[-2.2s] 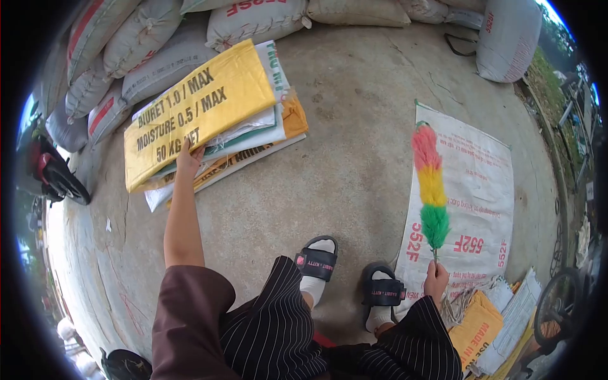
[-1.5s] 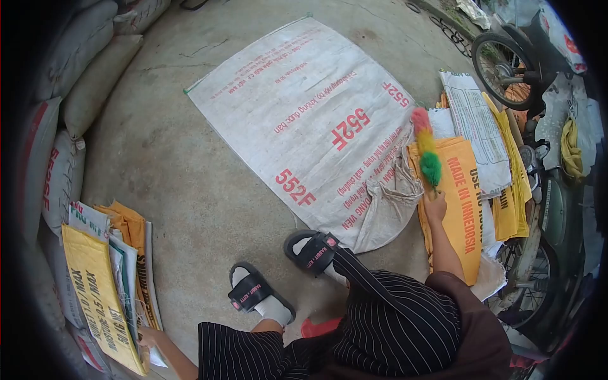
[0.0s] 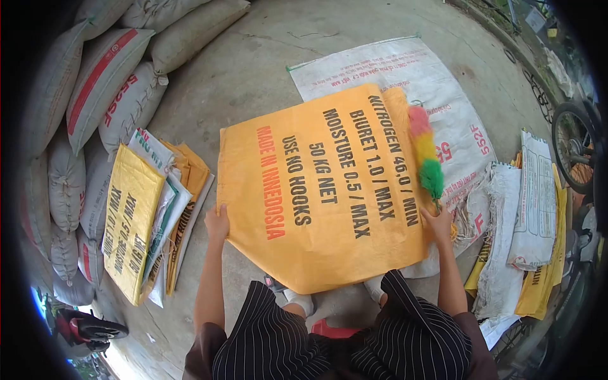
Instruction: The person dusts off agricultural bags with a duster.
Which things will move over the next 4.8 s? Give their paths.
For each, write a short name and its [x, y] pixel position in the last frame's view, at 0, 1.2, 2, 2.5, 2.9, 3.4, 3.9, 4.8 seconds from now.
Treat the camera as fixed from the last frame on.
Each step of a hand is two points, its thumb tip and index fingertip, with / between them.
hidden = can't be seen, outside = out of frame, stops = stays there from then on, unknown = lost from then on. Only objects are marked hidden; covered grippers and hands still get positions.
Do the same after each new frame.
multicolored feather duster: [425, 150] [466, 38] [463, 144] [262, 232] [401, 94] [252, 192] [470, 102] [403, 208]
orange URAE fertilizer bag: [321, 185] [345, 150] [339, 151] [347, 158] [342, 171] [344, 166] [343, 174] [349, 171]
left hand: [224, 205]/[223, 203] [222, 212]/[229, 209] [227, 235]/[233, 241] [240, 253]/[241, 264] [243, 270]/[243, 278] [228, 219]/[233, 220] [219, 243]/[223, 249] [213, 243]/[215, 247]
right hand: [425, 207]/[439, 201] [485, 116]/[484, 123] [465, 194]/[464, 198] [335, 227]/[338, 226] [414, 147]/[416, 153] [320, 199]/[323, 198] [474, 153]/[474, 157] [458, 230]/[460, 233]

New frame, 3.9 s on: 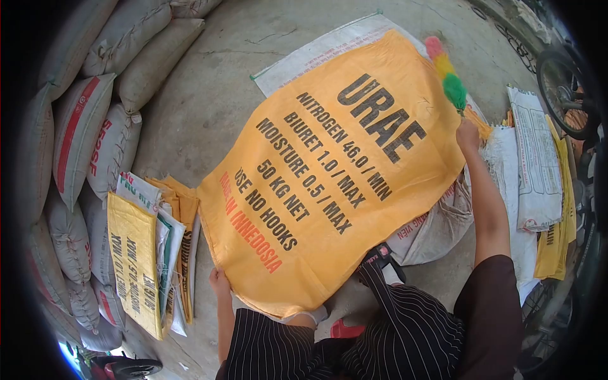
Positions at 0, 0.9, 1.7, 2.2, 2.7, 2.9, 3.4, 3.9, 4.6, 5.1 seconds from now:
multicolored feather duster: [445, 69] [396, 196] [419, 201] [294, 103] [396, 85] [434, 83] [504, 87] [318, 235] [299, 267] [268, 180]
orange URAE fertilizer bag: [328, 173] [333, 167] [334, 162] [194, 78] [271, 150] [300, 148] [324, 156] [316, 164] [316, 166] [314, 168]
left hand: [221, 267]/[226, 272] [216, 268]/[219, 270] [201, 186]/[200, 189] [96, 299]/[86, 283] [144, 310]/[144, 280] [173, 284]/[186, 269] [257, 269]/[258, 269] [243, 262]/[247, 264] [251, 274]/[259, 273] [249, 274]/[257, 276]
right hand: [460, 123]/[461, 127] [458, 208]/[461, 210] [488, 223]/[490, 230] [372, 130]/[376, 137] [448, 111]/[447, 120] [470, 114]/[466, 120] [481, 161]/[474, 162] [388, 224]/[395, 223] [357, 229]/[369, 226] [338, 191]/[348, 193]

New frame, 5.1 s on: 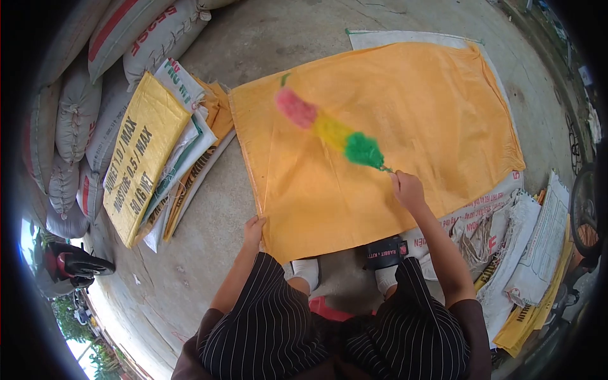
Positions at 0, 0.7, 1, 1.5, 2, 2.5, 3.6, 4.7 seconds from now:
multicolored feather duster: [332, 131] [277, 158] [355, 76] [328, 150] [482, 79] [506, 150] [417, 151] [502, 129]
orange URAE fertilizer bag: [375, 142] [375, 143] [375, 144] [369, 140] [333, 141] [345, 150] [356, 157] [387, 114]
left hand: [262, 216]/[268, 220] [262, 215]/[265, 217] [253, 181]/[254, 180] [185, 175]/[191, 169] [180, 205]/[183, 200] [190, 203]/[191, 200] [190, 180]/[196, 168] [474, 111]/[458, 85]
right hand: [394, 175]/[399, 181] [352, 156]/[359, 156] [394, 130]/[399, 135] [405, 177]/[412, 181] [487, 136]/[484, 145] [502, 201]/[497, 208] [444, 221]/[441, 227] [479, 212]/[458, 204]

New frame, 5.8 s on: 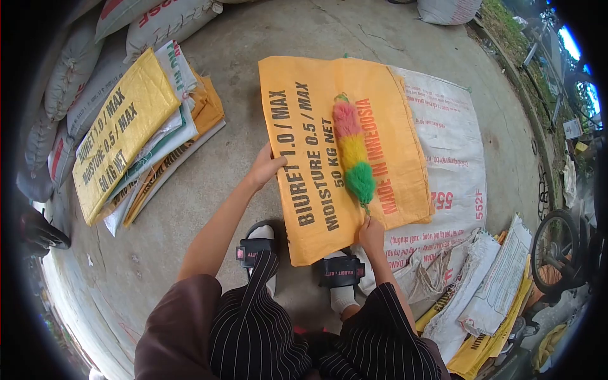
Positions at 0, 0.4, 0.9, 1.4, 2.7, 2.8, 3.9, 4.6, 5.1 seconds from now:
multicolored feather duster: [352, 152] [335, 148] [469, 169] [422, 150] [425, 156] [416, 152] [525, 302] [265, 192] [470, 215]
orange URAE fertilizer bag: [342, 157] [357, 156] [375, 140] [365, 151] [100, 106] [98, 122] [123, 129] stops
white and green Dam Ca Mau bag: [498, 277] [498, 277] [498, 277] [498, 277] [498, 277] [498, 277] [506, 269] [403, 169] [386, 171]
left hand: [286, 159]/[289, 143] [317, 150]/[307, 111] [422, 148]/[415, 116] [342, 160]/[332, 153] [76, 146]/[80, 134] [84, 157]/[87, 148] [251, 198]/[254, 191] [352, 270]/[366, 265] [369, 234]/[377, 225]
right hand: [369, 216]/[369, 223] [353, 215]/[351, 225] [431, 234]/[421, 240] [410, 207]/[420, 198] [414, 229]/[414, 229] [411, 226]/[409, 227] [487, 301]/[482, 305] [338, 239]/[342, 230] [420, 251]/[420, 254]

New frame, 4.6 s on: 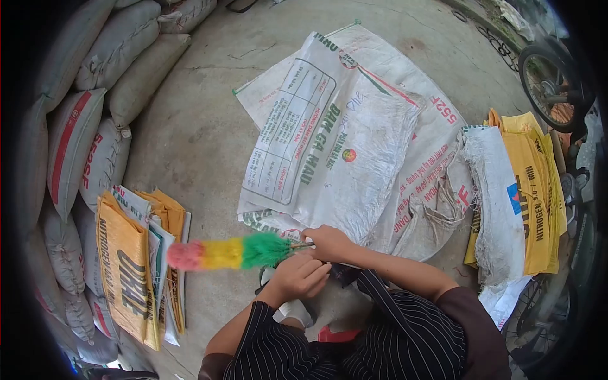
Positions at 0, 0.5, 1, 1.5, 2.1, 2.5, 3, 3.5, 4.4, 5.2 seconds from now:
multicolored feather duster: [223, 254] [426, 134] [450, 80] [334, 145] [333, 146] [334, 144] [304, 169] [298, 169] [213, 199] [316, 179]
white and green Dam Ca Mau bag: [328, 147] [319, 159] [276, 136] [300, 161] [286, 162] [275, 170] [276, 172] [270, 174] [281, 170] [306, 164]
left hand: [323, 272]/[329, 262] [340, 223]/[342, 211] [147, 214]/[152, 211] [243, 282]/[251, 279] [246, 264]/[236, 265] [220, 270]/[213, 267] [223, 268]/[227, 278] [219, 268]/[221, 279] [229, 275]/[228, 279] [229, 286]/[227, 285]
right hand: [306, 249]/[307, 239] [402, 203]/[407, 204] [450, 161]/[453, 161] [392, 182]/[396, 187] [378, 181]/[382, 184] [379, 181]/[383, 183] [356, 203]/[361, 206] [352, 188]/[360, 190] [275, 179]/[284, 177] [387, 173]/[394, 175]

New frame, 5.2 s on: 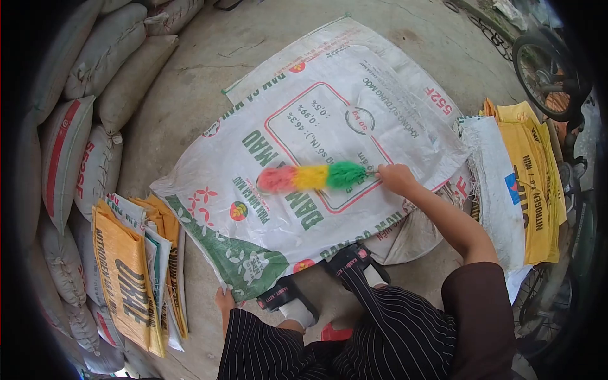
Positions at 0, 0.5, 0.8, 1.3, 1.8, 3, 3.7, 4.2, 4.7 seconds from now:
multicolored feather duster: [311, 177] [354, 201] [455, 142] [423, 178] [341, 215] [463, 87] [300, 181] [275, 232] [251, 178]
white and green Dam Ca Mau bag: [299, 161] [303, 161] [303, 162] [306, 164] [251, 140] [273, 180] [271, 176] [273, 181] [274, 184]
left hand: [228, 289]/[226, 287] [229, 289]/[227, 287] [228, 289]/[227, 287] [205, 236]/[199, 241] [139, 179]/[146, 181] [163, 265]/[167, 253] [190, 249]/[182, 241] [222, 262]/[221, 267] [217, 267]/[223, 271]
right hand: [383, 168]/[390, 169] [422, 210]/[425, 210] [474, 195]/[475, 201] [461, 219]/[463, 225] [418, 208]/[434, 218] [458, 134]/[453, 143] [365, 203]/[371, 205] [342, 219]/[349, 218] [315, 197]/[322, 195]

